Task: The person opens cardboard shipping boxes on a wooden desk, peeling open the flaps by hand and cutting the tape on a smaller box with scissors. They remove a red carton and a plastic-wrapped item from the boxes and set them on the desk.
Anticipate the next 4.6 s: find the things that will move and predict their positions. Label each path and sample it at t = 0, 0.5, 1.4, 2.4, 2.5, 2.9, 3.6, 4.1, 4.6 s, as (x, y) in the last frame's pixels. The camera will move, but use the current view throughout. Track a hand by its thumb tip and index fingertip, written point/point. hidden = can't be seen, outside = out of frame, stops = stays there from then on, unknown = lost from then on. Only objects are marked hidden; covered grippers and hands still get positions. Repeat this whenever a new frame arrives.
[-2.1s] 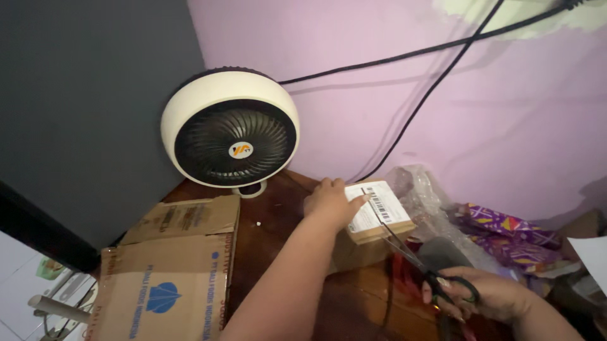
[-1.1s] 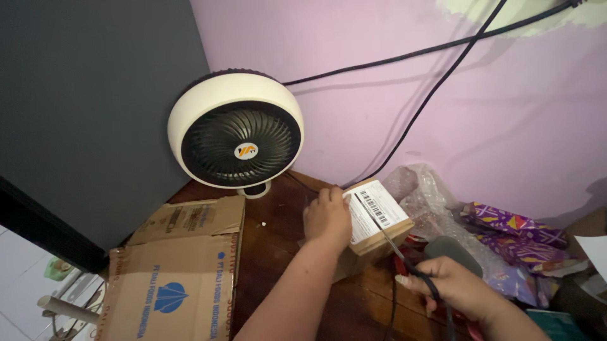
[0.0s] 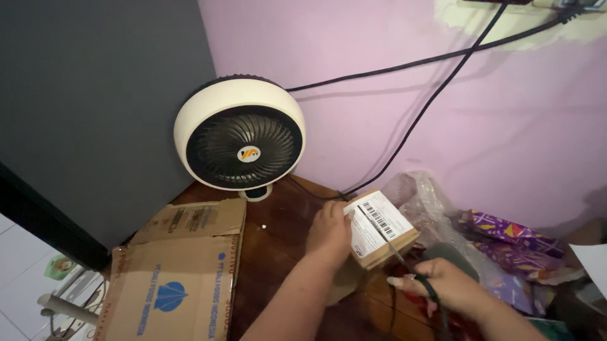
small brown cardboard box with white barcode label: (372, 242) (372, 246) (373, 250) (350, 247) (339, 244) (352, 246) (346, 248) (353, 247) (344, 247)
scissors with black and green handles: (410, 269) (411, 272) (405, 272) (444, 320) (451, 328) (390, 324) stops
left hand: (350, 218)/(345, 206) (374, 277)/(337, 201) (369, 285)/(335, 210) (343, 270)/(328, 206) (336, 270)/(316, 199) (361, 266)/(320, 200) (353, 261)/(330, 210) (365, 221)/(356, 229) (328, 197)/(313, 161)
right hand: (395, 280)/(413, 296) (391, 282)/(411, 294) (389, 275)/(404, 294) (434, 340)/(428, 326) outside/(438, 330) outside/(402, 340) (373, 248)/(375, 235) (378, 241)/(373, 223) (360, 258)/(353, 230)

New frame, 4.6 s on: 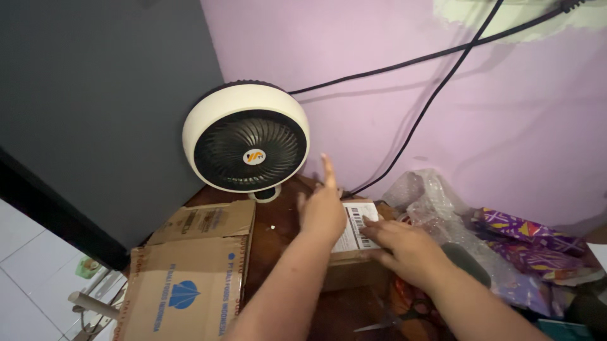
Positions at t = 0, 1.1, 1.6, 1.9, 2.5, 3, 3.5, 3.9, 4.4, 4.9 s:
small brown cardboard box with white barcode label: (354, 244) (351, 244) (337, 251) (345, 246) (332, 242) (343, 240) (355, 246) (348, 244) (347, 243) (346, 251)
scissors with black and green handles: (398, 320) (398, 320) (398, 320) (398, 320) (398, 320) (398, 320) (398, 320) (398, 320) (413, 313) (437, 329)
left hand: (338, 194)/(322, 159) (362, 257)/(345, 201) (319, 245)/(322, 192) (354, 260)/(339, 201) (315, 273)/(346, 218) (324, 208)/(323, 208) (361, 206)/(356, 174) (359, 272)/(331, 200) (361, 268)/(329, 198) (353, 266)/(330, 204)
right hand: (370, 255)/(363, 227) (382, 245)/(353, 221) (363, 253)/(353, 220) (379, 251)/(359, 220) (365, 253)/(352, 233) (393, 240)/(409, 251) (383, 210)/(384, 202) (407, 312)/(413, 296) (426, 329)/(429, 297) (446, 326)/(450, 321)

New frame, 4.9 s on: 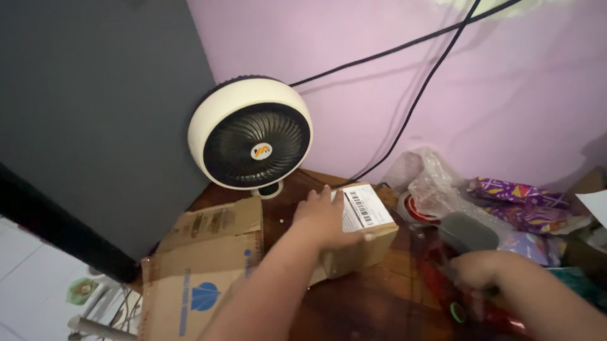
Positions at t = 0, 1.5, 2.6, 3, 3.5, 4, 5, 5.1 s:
scissors with black and green handles: (451, 289) (514, 229) (428, 271) (423, 263) (393, 251) (387, 247) stops
left hand: (366, 243)/(335, 189) (475, 222)/(454, 235) (361, 237)/(332, 199) (356, 234)/(334, 202) (353, 238)/(332, 206) (349, 239)/(329, 205) (356, 235)/(338, 206) (355, 236)/(337, 206)
right hand: (455, 290)/(458, 285) (503, 223)/(475, 220) (418, 263)/(414, 290) (405, 257)/(406, 282) (373, 258)/(390, 272) (361, 257)/(380, 268) stops

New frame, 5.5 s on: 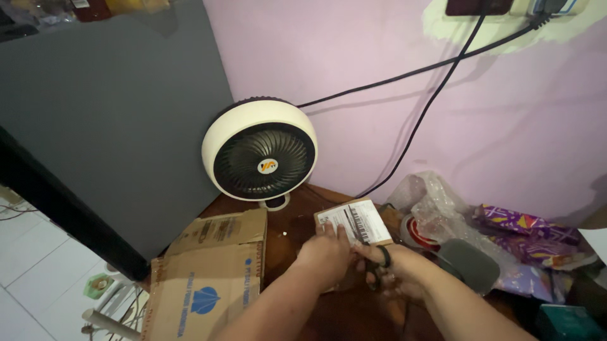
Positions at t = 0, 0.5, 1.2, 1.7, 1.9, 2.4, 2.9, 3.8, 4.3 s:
small brown cardboard box with white barcode label: (353, 240) (356, 243) (352, 248) (350, 249) (352, 250) (351, 246) (350, 246) (370, 243) (376, 243)
scissors with black and green handles: (368, 251) (375, 262) (429, 304) (429, 322) stops
left hand: (348, 254)/(336, 225) (352, 254)/(339, 224) (335, 247)/(340, 218) (334, 245)/(342, 218) (337, 248)/(340, 226) (340, 249)/(339, 232) (335, 232)/(327, 218) (354, 246)/(365, 221) (353, 253)/(370, 214)
right hand: (356, 243)/(358, 261) (365, 274)/(382, 281) (423, 319)/(436, 288) (434, 335)/(423, 307) (404, 276)/(404, 264) (357, 255)/(358, 214) (349, 249)/(364, 218) (363, 265)/(371, 234) (353, 255)/(361, 239)

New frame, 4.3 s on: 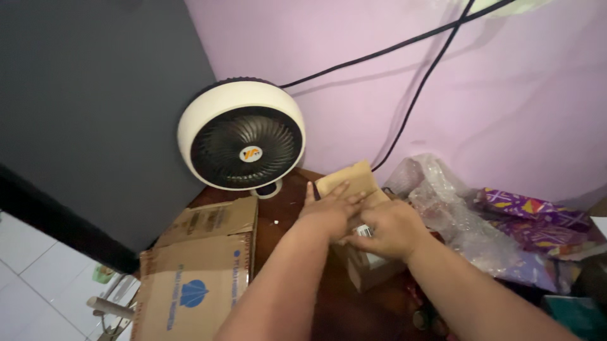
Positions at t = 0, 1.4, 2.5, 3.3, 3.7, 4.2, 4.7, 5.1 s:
small brown cardboard box with white barcode label: (370, 229) (380, 239) (352, 231) (385, 205) (400, 229) (383, 211) (396, 218) (395, 223)
left hand: (346, 239)/(366, 198) (377, 231)/(377, 212) (309, 169)/(314, 200) (331, 201)/(359, 210) (332, 206)/(338, 214) (320, 212)/(335, 221) (353, 243)/(347, 207) (327, 215)/(329, 202)
right hand: (344, 243)/(354, 225) (395, 271)/(382, 223) (387, 267)/(411, 251) (476, 160)/(455, 190) (444, 180)/(425, 204) (450, 229)/(426, 233) (457, 224)/(439, 234) (465, 243)/(438, 232)

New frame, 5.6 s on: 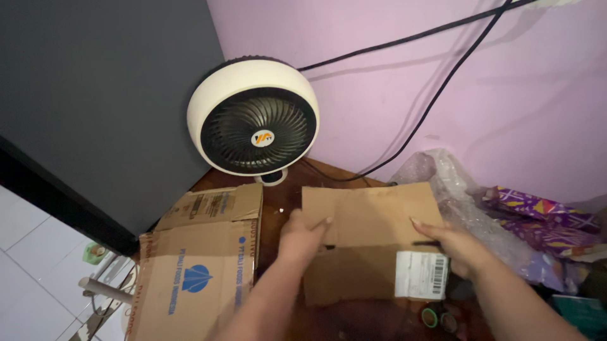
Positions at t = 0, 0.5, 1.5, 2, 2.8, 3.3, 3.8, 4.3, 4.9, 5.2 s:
small brown cardboard box with white barcode label: (374, 243) (359, 252) (216, 254) (231, 259) (200, 262) stops
open mailer box with red fragile tape: hidden hidden hidden hidden hidden outside outside outside outside (268, 263)
left hand: (329, 219)/(310, 216) (325, 239)/(298, 237) (181, 274)/(153, 251) (194, 261)/(167, 236) (179, 311)/(129, 293) outside unknown
right hand: (419, 224)/(412, 228) (396, 243)/(419, 221) (258, 228)/(275, 215) (263, 237)/(281, 225) (248, 254)/(257, 221) outside outside outside outside (317, 249)/(324, 231)

